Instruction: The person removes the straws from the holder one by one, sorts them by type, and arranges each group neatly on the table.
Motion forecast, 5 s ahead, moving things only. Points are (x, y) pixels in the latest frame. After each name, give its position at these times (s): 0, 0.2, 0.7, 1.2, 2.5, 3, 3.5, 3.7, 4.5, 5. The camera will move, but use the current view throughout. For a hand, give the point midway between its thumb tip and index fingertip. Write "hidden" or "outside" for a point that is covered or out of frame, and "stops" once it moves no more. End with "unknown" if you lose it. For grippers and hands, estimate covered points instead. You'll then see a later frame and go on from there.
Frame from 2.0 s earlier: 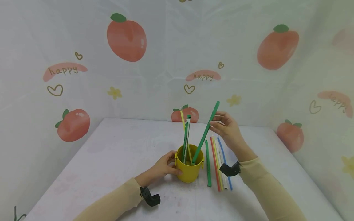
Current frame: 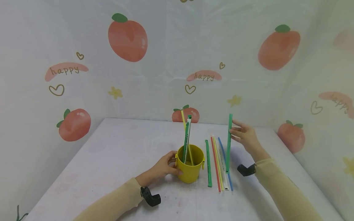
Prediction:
green wrapped straw: (229, 143) (231, 146) (234, 151) (235, 156) (232, 164) stops
right hand: (231, 126) (231, 129) (234, 134) (234, 139) (228, 149) (226, 150) stops

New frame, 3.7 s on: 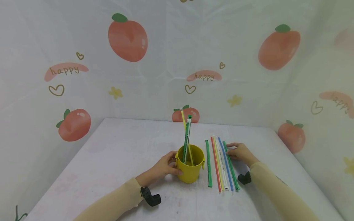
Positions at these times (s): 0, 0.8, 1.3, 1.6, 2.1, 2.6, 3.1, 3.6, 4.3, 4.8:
green wrapped straw: (231, 165) (231, 166) (231, 166) (230, 166) (230, 166) (226, 147) stops
right hand: (226, 151) (227, 151) (227, 151) (227, 152) (227, 151) (227, 138) (218, 127) (205, 126) (193, 131) (188, 133)

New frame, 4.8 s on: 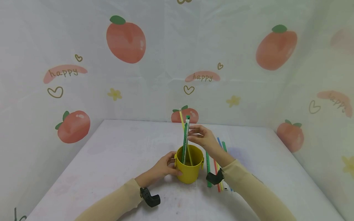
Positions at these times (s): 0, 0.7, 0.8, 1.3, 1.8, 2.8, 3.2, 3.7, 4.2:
white wrapped straw: (186, 142) (186, 143) (186, 143) (186, 143) (186, 143) (189, 142) (193, 138) (200, 129) (211, 119)
right hand: (187, 133) (185, 136) (185, 136) (185, 136) (185, 136) (188, 133) (193, 126) (204, 115) (215, 102)

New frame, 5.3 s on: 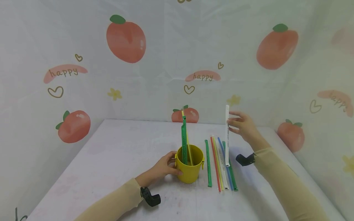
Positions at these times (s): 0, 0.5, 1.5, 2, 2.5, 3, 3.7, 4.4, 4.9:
white wrapped straw: (227, 135) (233, 145) (236, 160) (235, 163) (235, 164) (234, 164) (234, 165) (234, 164) (231, 153)
right hand: (227, 117) (233, 127) (233, 144) (231, 148) (230, 149) (231, 149) (230, 150) (231, 150) (232, 147)

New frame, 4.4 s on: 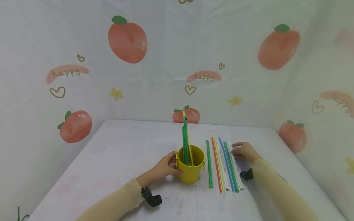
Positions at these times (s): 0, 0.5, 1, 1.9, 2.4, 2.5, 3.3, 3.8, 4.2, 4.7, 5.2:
white wrapped straw: (235, 165) (231, 153) stops
green wrapped straw with a pointed tip: (185, 146) (185, 146) (185, 146) (185, 146) (185, 146) (185, 146) (185, 147) (186, 146) (186, 146) (190, 143) (196, 135)
right hand: (232, 151) (233, 148) (229, 132) (197, 129) (188, 134) (187, 134) (183, 137) (183, 138) (184, 137) (189, 132) (199, 117)

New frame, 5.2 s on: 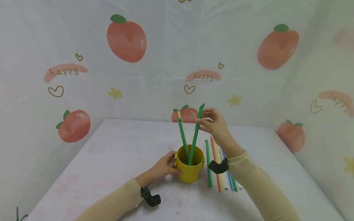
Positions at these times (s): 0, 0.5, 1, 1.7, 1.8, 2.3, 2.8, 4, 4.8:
green wrapped straw with a pointed tip: (196, 134) (207, 124) (218, 125) (228, 142) (229, 144) (237, 151) (240, 159) (239, 163) (239, 163)
right hand: (198, 116) (209, 103) (218, 105) (225, 123) (226, 125) (233, 135) (237, 144) (235, 149) (234, 149)

